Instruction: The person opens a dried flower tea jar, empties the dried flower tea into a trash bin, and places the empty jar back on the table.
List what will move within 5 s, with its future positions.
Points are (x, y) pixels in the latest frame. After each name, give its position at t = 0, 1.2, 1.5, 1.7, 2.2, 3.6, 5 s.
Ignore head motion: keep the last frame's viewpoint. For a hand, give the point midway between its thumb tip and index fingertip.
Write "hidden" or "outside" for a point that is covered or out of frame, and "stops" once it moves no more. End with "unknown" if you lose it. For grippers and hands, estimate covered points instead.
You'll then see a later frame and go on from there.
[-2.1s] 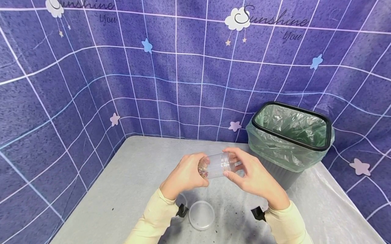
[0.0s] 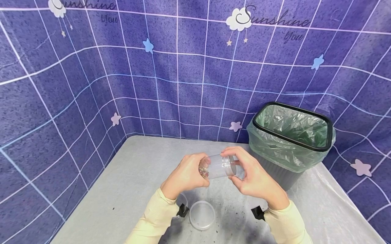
clear plastic jar with dried flower tea: (216, 167) (215, 166) (215, 165) (214, 165) (213, 164) (212, 162) (210, 160)
small clear screw lid: (233, 165) (234, 163) (234, 163) (234, 163) (233, 162) (242, 165) (256, 190)
right hand: (224, 167) (225, 166) (226, 165) (227, 165) (227, 164) (236, 166) (248, 192)

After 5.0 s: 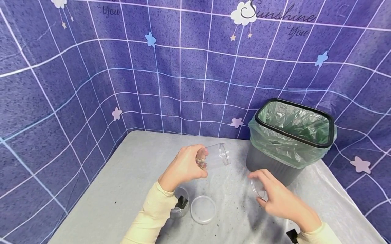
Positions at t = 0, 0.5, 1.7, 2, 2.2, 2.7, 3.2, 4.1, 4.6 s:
clear plastic jar with dried flower tea: (213, 157) (213, 157) (213, 156) (212, 156) (212, 156) (212, 156) (212, 154) (214, 147) (215, 144)
small clear screw lid: (258, 186) (263, 203) (260, 217) (260, 218) (260, 219) (260, 220) (260, 220) (264, 221) (264, 221)
left hand: (202, 164) (202, 164) (201, 164) (201, 164) (201, 164) (201, 164) (202, 163) (203, 157) (205, 155)
right hand: (250, 188) (255, 203) (254, 218) (254, 220) (253, 220) (252, 220) (252, 220) (250, 217) (248, 214)

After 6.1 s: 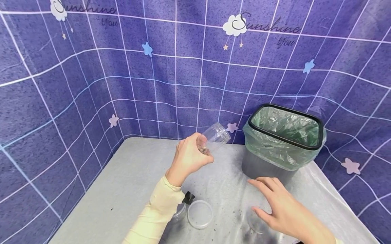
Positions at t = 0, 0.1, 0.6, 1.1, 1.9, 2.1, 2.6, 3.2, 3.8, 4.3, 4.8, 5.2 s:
clear plastic jar with dried flower tea: (213, 138) (214, 138) (217, 135) (221, 132) (227, 125) (229, 124) (231, 122) (234, 116) (235, 113) (239, 111) (245, 108) (248, 107)
left hand: (204, 150) (204, 149) (207, 146) (210, 143) (218, 137) (218, 135) (220, 132) (222, 126) (222, 124) (225, 121) (230, 119) (233, 117)
right hand: (247, 194) (248, 192) (252, 181) (259, 176) (268, 166) (269, 163) (276, 154) (281, 144) (283, 142) (285, 144) (287, 146) (288, 148)

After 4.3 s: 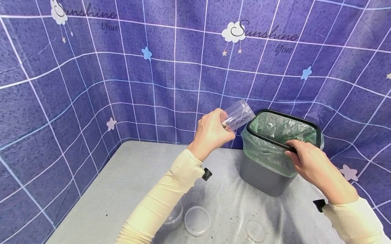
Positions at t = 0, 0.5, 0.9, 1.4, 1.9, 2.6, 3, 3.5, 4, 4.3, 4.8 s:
clear plastic jar with dried flower tea: (237, 116) (243, 113) (246, 112) (250, 111) (255, 111) (263, 111) stops
left hand: (224, 126) (228, 123) (232, 122) (234, 121) (238, 120) (245, 118) (247, 113) (248, 110) (247, 108) stops

